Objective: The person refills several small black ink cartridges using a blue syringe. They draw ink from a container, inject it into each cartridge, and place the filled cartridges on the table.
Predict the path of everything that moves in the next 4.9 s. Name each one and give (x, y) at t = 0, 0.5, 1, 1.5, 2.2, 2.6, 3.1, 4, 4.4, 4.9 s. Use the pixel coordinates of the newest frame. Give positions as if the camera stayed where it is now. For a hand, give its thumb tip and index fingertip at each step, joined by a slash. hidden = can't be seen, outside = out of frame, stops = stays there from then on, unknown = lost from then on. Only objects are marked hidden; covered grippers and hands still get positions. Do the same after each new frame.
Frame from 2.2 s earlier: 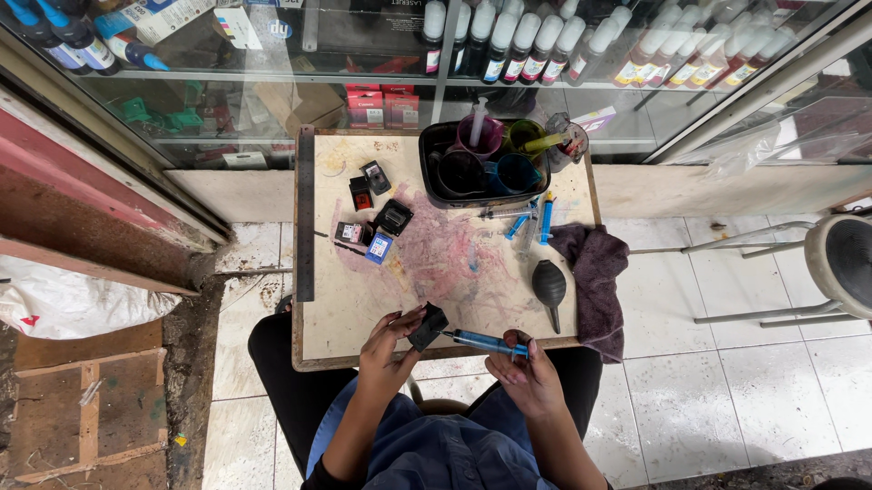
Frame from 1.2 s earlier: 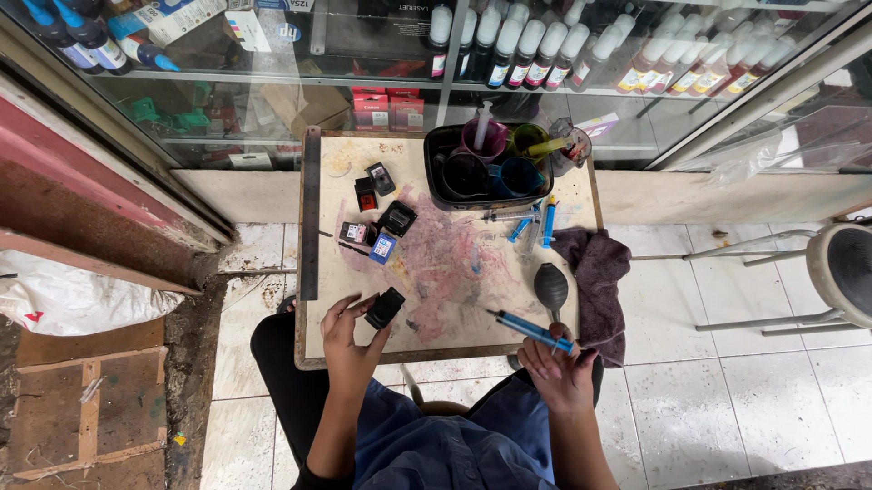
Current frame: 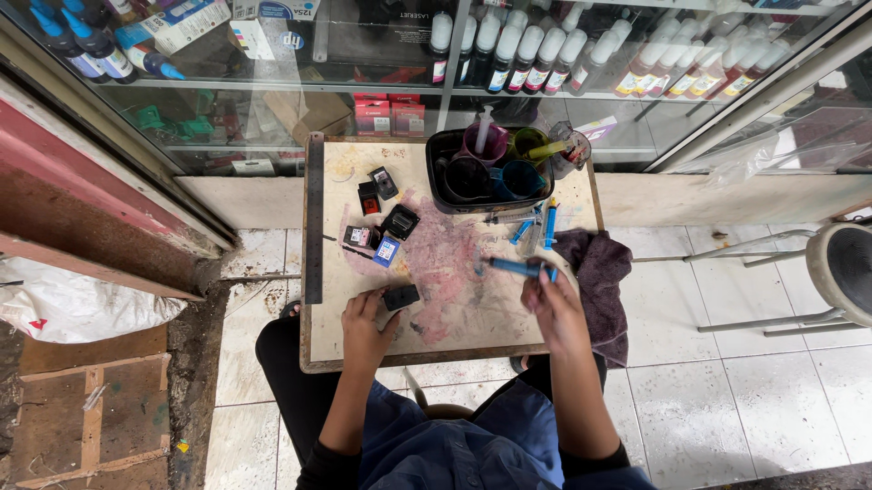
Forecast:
blue syringe with needle: (519, 268) (490, 176) (482, 184) (476, 184) (476, 180) stops
left hand: (398, 315)/(384, 292) (419, 265)/(410, 242) (475, 197)/(474, 175) (472, 193)/(475, 185) (475, 190)/(479, 180) (475, 194)/(477, 179) stops
right hand: (544, 274)/(529, 262) (501, 172)/(497, 166) (475, 183)/(477, 171) (469, 181)/(470, 166) (464, 180)/(474, 168) (464, 178)/(475, 173) (464, 177)/(477, 175) (462, 177)/(471, 168) (466, 172)/(477, 174) (471, 174)/(477, 179)

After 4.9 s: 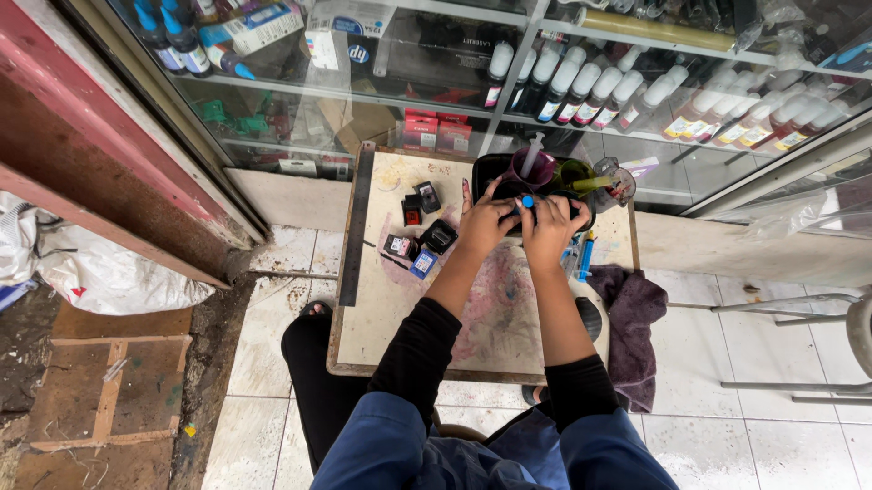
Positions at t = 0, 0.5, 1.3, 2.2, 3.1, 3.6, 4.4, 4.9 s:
blue syringe with needle: (526, 201) (524, 207) (525, 198) (554, 199) (539, 226) (542, 251) (552, 243) (609, 280)
left hand: (522, 217)/(520, 205) (520, 219)/(520, 208) (521, 213)/(517, 206) (490, 254)/(479, 228) (433, 330)/(426, 304) (443, 336)/(432, 313) (450, 344)/(438, 325) (442, 342)/(429, 325)
right hand: (525, 199)/(530, 206) (517, 205)/(523, 198) (515, 195)/(523, 197) (576, 183)/(570, 189) (535, 236)/(544, 221) (530, 250)/(543, 244) (548, 254)/(557, 256) (620, 303)/(636, 300)

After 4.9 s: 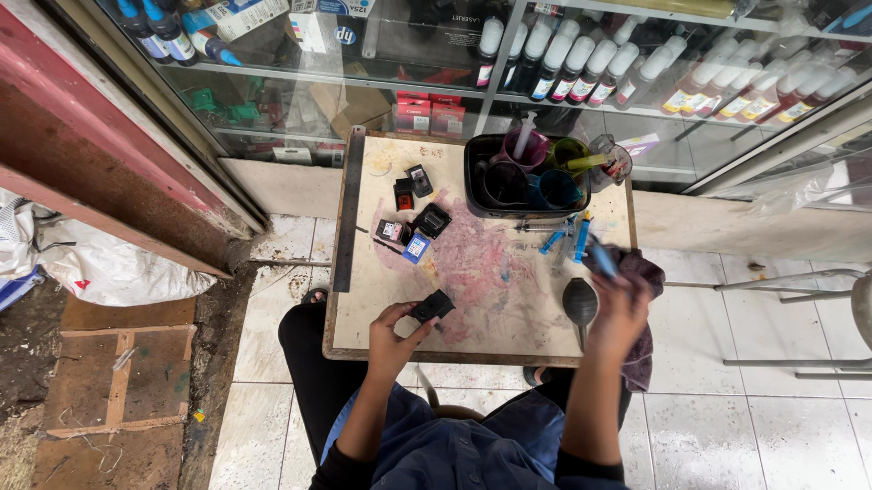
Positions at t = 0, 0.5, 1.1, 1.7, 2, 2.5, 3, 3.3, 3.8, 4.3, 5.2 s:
black ink cartridge: (432, 306) (431, 300) (426, 299) (422, 299) (426, 299) (421, 299) (419, 297) (428, 298) (449, 312) stops
blue syringe with needle: (601, 259) (667, 341) (627, 347) (654, 344) (691, 336) (644, 338) (673, 340) (652, 326) (521, 334) (523, 337) (511, 337)
left hand: (433, 324)/(420, 307) (431, 315)/(419, 301) (425, 314)/(414, 300) (425, 315)/(411, 300) (426, 315)/(413, 300) (422, 314)/(410, 300) (420, 313)/(406, 297) (430, 314)/(417, 297) (451, 330)/(437, 314) (448, 331)/(436, 316) (453, 330)/(444, 312)
right hand: (612, 281)/(628, 278) (682, 339)/(688, 354) (620, 351)/(631, 340) (668, 344)/(669, 343) (693, 341)/(707, 336) (639, 335)/(650, 333) (677, 337)/(687, 339) (653, 334)/(662, 331) (533, 340)/(532, 331) (530, 345)/(534, 330) (522, 355)/(524, 330)

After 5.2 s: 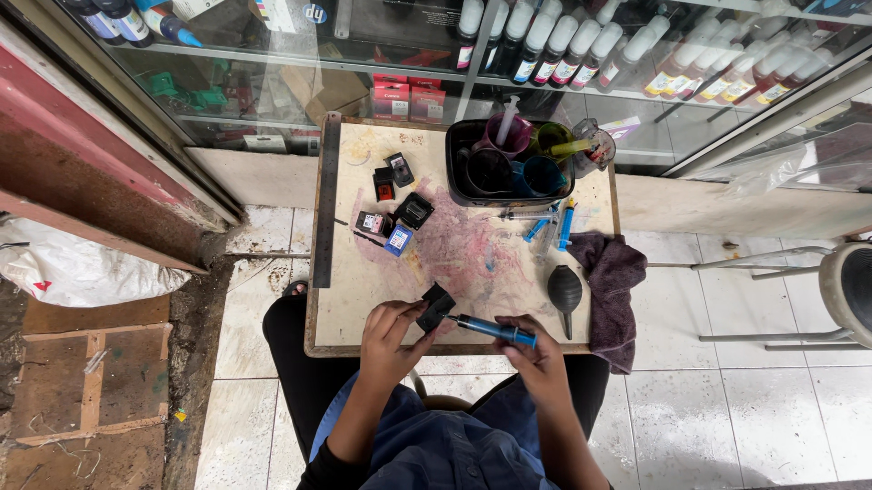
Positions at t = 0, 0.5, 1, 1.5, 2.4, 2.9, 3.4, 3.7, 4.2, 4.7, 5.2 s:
black ink cartridge: (435, 308) (438, 310) (441, 314) (443, 316) (442, 315) (443, 315) (436, 325) stops
blue syringe with needle: (495, 331) (491, 342) (487, 354) (491, 352) (493, 347) (494, 346) (505, 333) stops
right hand: (506, 349)/(507, 323) (543, 356)/(499, 346) (528, 383)/(494, 367) (526, 372)/(493, 356) (531, 364)/(508, 360) (532, 360)/(510, 358) (555, 334)/(529, 332) (556, 333)/(534, 332) stops

